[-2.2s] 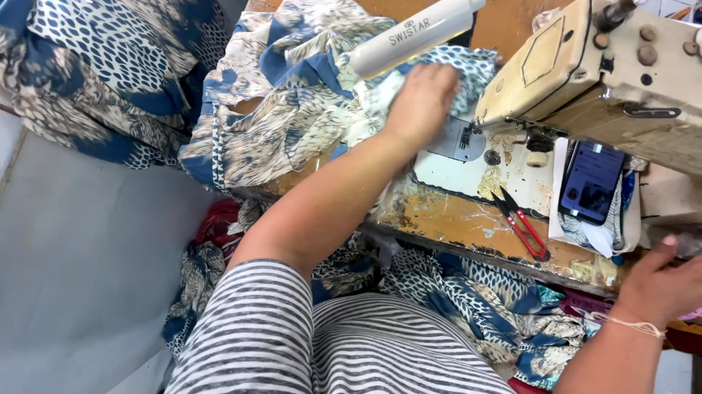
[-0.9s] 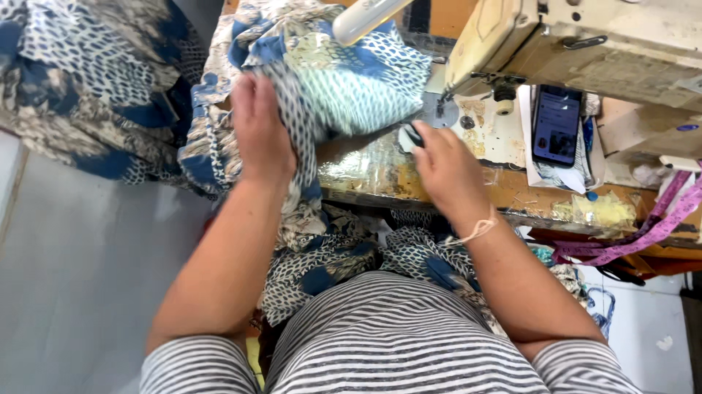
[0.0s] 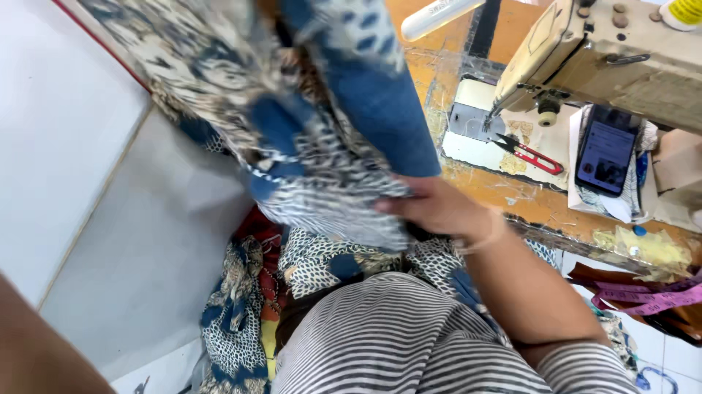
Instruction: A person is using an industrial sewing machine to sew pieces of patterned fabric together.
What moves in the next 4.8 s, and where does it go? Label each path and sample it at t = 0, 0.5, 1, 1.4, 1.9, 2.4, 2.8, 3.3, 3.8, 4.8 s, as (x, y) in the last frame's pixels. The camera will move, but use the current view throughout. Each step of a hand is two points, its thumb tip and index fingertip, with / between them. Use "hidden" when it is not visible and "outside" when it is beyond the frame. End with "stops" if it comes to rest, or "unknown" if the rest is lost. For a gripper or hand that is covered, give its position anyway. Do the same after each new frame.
patterned garment with tassel cords: (296, 120) (400, 162) (399, 159) (402, 148) (382, 142) (367, 136) (377, 132) stops
red thread snips: (529, 155) (529, 155) (529, 155) (529, 155) (529, 155) (529, 155) (529, 155) (531, 136) (504, 200) (502, 180)
right hand: (379, 201)/(382, 171) (657, 194)/(655, 164) (643, 205)/(623, 188) (461, 177)/(469, 140) (493, 189)/(490, 189) (489, 182)/(493, 173) (522, 159)/(521, 162) (556, 160)/(552, 159) (513, 204)/(508, 189) (498, 182)/(495, 188)

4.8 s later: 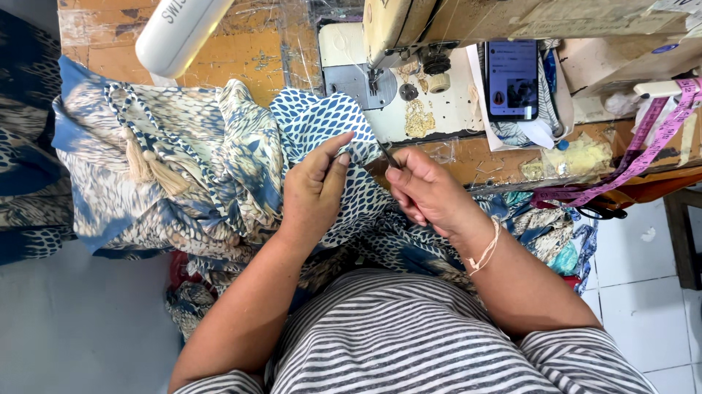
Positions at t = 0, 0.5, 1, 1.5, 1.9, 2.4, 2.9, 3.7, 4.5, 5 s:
patterned garment with tassel cords: (219, 164) (218, 168) (224, 169) (187, 156) stops
blue and cream patterned fabric panel: hidden hidden hidden (463, 235) (503, 276) (496, 266) (441, 332) (329, 172) (305, 183) (250, 175)
red thread snips: (393, 164) (447, 114) stops
left hand: (338, 162)/(347, 136) (345, 163)/(356, 148) (392, 208)/(380, 162) (442, 230)/(447, 214) (433, 288)/(419, 265) (234, 266)/(264, 223) unknown
right hand: (390, 168)/(390, 173) (399, 153)/(395, 141) (403, 138)/(401, 126) (459, 267)/(461, 257) (568, 280)/(567, 262) outside (626, 305)/(629, 273) (386, 167)/(390, 150) (371, 199)/(361, 195) (337, 246)/(336, 207)

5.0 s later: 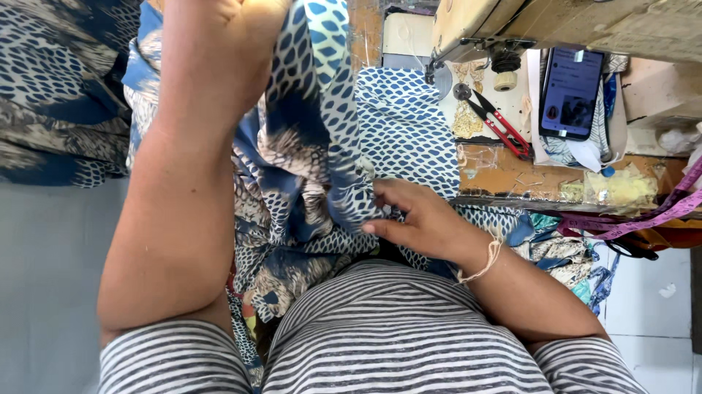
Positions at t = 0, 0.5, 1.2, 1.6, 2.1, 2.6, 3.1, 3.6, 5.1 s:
blue and cream patterned fabric panel: (307, 142) (345, 143) (329, 172) (308, 155) (317, 144) (302, 141) (306, 251) (344, 206) (371, 203)
right hand: (370, 229)/(375, 192) (477, 167)/(474, 157) (467, 230)/(459, 220) (533, 178)/(522, 150) (459, 169)/(459, 161) (591, 123)/(590, 124) (485, 191)/(457, 195) (398, 178)/(404, 139) (446, 158)/(436, 146)

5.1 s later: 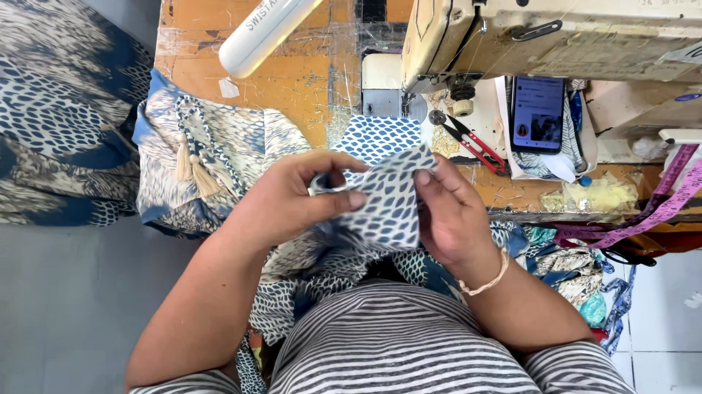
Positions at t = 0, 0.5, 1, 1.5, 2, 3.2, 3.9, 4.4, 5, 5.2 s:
patterned garment with tassel cords: (230, 159) (230, 159) (230, 159) (230, 159) (228, 130) (227, 129) (258, 132) (249, 132) (260, 127) (259, 124)
blue and cream patterned fabric panel: (351, 224) (314, 235) (363, 206) (368, 199) (353, 190) (349, 191) (366, 193) (362, 201) (368, 195) (367, 194)
left hand: (360, 199)/(360, 164) (311, 130)/(314, 121) (383, 122)/(393, 114) (396, 139)/(395, 123) (374, 123)/(372, 102) (383, 119)/(382, 98) (398, 123)/(394, 105) (396, 133)/(396, 116) (395, 145)/(396, 119) (395, 143)/(395, 116)
right hand: (417, 180)/(407, 170) (379, 320)/(354, 309) (406, 239)/(417, 255) (438, 233)/(434, 227) (398, 175)/(408, 154) (412, 187)/(406, 166) (407, 150)/(414, 133) (407, 161)/(407, 146) (405, 151)/(406, 135) (407, 148)/(410, 131)

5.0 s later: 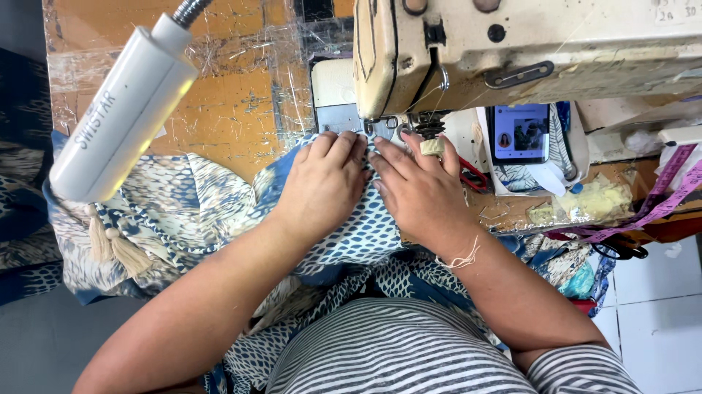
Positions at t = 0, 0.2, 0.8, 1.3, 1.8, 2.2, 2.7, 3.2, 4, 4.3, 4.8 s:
patterned garment with tassel cords: (181, 213) (181, 210) (176, 211) (180, 204) (163, 207) (161, 223) (163, 228) (167, 239) (167, 227) stops
blue and cream patterned fabric panel: (340, 235) (338, 233) (339, 234) (340, 235) (338, 234) (318, 218) (294, 214) (295, 229) (296, 221) (295, 226) (290, 214)
left hand: (364, 172)/(361, 140) (364, 169)/(361, 136) (380, 183)/(359, 136) (376, 185)/(358, 135) (371, 182)/(354, 123) (312, 223)/(274, 176) (349, 260)/(338, 238) (371, 313)/(365, 311) (405, 325)/(384, 302) (393, 296)/(384, 286) (381, 288)/(381, 289)
right hand: (375, 182)/(375, 159) (377, 176)/(379, 152) (656, 154)/(675, 126) (620, 162)/(668, 129) (618, 185)/(654, 153) (384, 275)/(387, 247) (373, 284)/(369, 269) (386, 270)/(391, 286) (391, 292)/(384, 288) (392, 290)/(386, 281) (404, 169)/(380, 151)

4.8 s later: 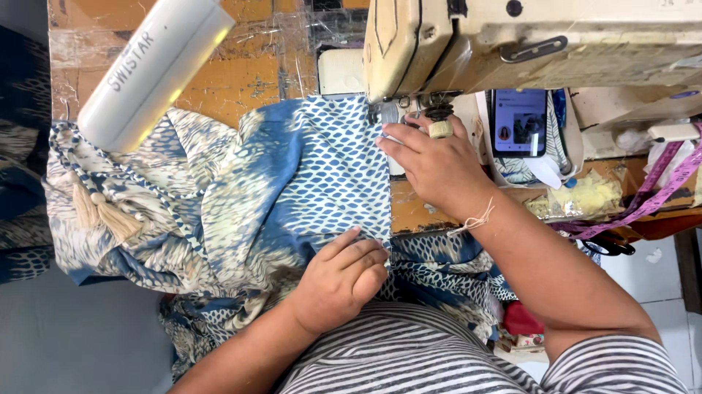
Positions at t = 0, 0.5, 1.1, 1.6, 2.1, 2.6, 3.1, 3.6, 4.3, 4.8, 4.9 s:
patterned garment with tassel cords: (165, 202) (164, 200) (153, 199) (155, 198) (156, 189) (148, 196) (140, 182) (113, 163) (112, 154) (114, 179) (108, 181)
blue and cream patterned fabric panel: (291, 197) (285, 176) (272, 160) (278, 168) (271, 147) (265, 144) (285, 175) (280, 178) (259, 214) (277, 162) (279, 160)
left hand: (381, 271)/(380, 272) (382, 206)/(379, 211) (348, 184)/(344, 171) (382, 216)/(378, 203) (381, 220)/(376, 177) (383, 185)/(374, 147) (275, 240)/(229, 193) (262, 99)/(233, 51) (177, 224)/(165, 193) (284, 152)/(257, 93) (289, 171)/(266, 122)
right hand: (403, 159)/(381, 140) (401, 156)/(375, 141) (407, 180)/(381, 170) (400, 178)/(378, 164) (397, 172)/(381, 151) (392, 149)/(380, 121) (413, 269)/(401, 260) (382, 288)/(372, 284) (419, 190)/(412, 179) (377, 254)/(347, 251) (368, 253)/(347, 249)

